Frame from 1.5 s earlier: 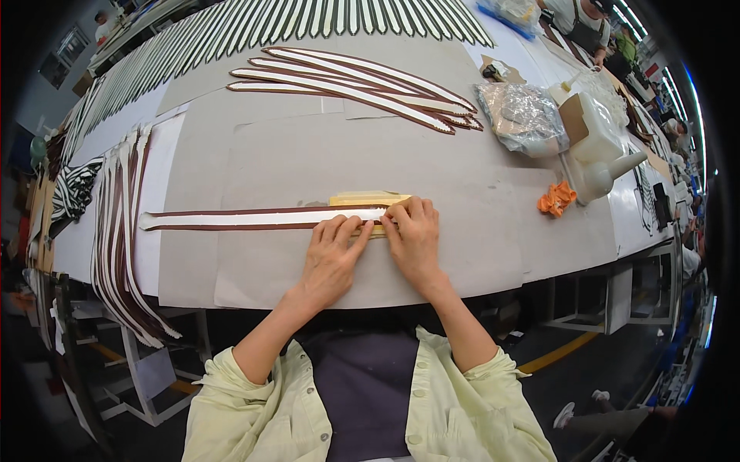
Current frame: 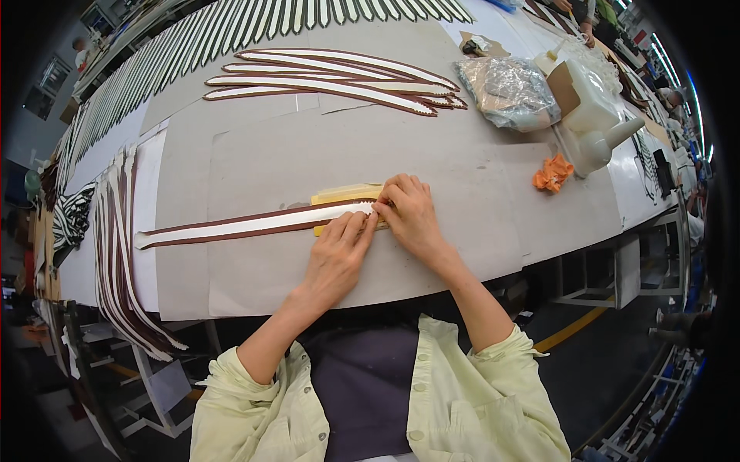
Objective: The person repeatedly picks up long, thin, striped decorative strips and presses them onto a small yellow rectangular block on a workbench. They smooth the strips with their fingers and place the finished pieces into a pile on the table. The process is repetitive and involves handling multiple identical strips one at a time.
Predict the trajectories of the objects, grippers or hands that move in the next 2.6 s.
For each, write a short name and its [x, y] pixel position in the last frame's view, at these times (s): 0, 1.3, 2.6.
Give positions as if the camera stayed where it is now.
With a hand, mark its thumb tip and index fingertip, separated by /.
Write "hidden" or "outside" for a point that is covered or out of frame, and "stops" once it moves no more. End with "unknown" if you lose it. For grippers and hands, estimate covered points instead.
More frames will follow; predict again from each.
left hand: [353, 247]/[372, 215] [358, 241]/[376, 210] [324, 221]/[313, 200]
right hand: [377, 206]/[384, 204] [401, 232]/[389, 209] [394, 234]/[386, 211]

